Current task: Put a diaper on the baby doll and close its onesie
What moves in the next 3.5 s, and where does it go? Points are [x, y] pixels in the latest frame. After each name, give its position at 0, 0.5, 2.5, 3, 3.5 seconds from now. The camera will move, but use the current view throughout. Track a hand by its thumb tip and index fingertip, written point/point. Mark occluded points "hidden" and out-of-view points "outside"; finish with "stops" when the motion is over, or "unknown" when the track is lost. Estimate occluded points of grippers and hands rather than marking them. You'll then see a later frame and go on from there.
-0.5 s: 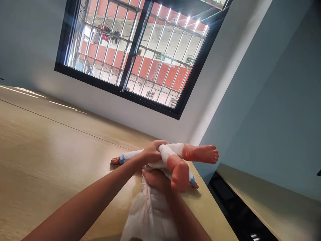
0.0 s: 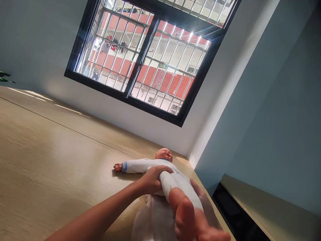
white diaper: [153, 220] [153, 220] [170, 210] [178, 200] [174, 198]
left hand: [168, 186]/[174, 178] [146, 193]/[159, 195] [154, 235]/[167, 207] [171, 196]/[170, 201] [169, 193]/[170, 194]

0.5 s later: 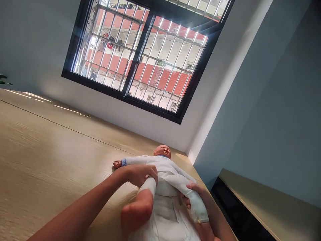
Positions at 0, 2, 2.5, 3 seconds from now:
white diaper: [166, 220] [168, 201] [175, 192] [172, 191]
left hand: [145, 187]/[157, 189] [152, 224]/[165, 200] [168, 188]/[168, 194] [167, 186]/[168, 187]

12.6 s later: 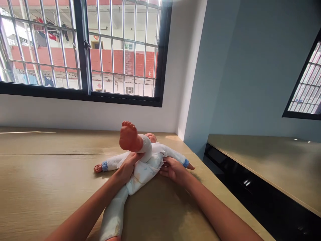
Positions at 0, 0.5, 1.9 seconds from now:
left hand: [146, 151]/[156, 152] [146, 153]/[155, 156] [141, 147]/[148, 146]
right hand: [162, 157]/[160, 160] [165, 172]/[164, 168] [160, 165]/[157, 162]

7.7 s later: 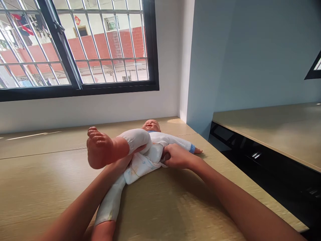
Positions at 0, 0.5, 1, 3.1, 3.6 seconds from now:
white diaper: [143, 165] [145, 164] [146, 165] [160, 161] [162, 160]

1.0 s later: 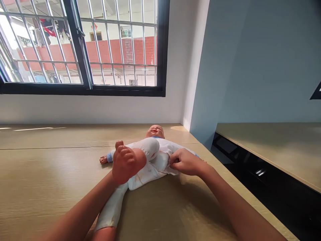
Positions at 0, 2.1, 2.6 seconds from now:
white diaper: [149, 171] [163, 168] [166, 168]
right hand: [175, 167]/[177, 170] [170, 172]/[166, 170] [174, 171]/[173, 169]

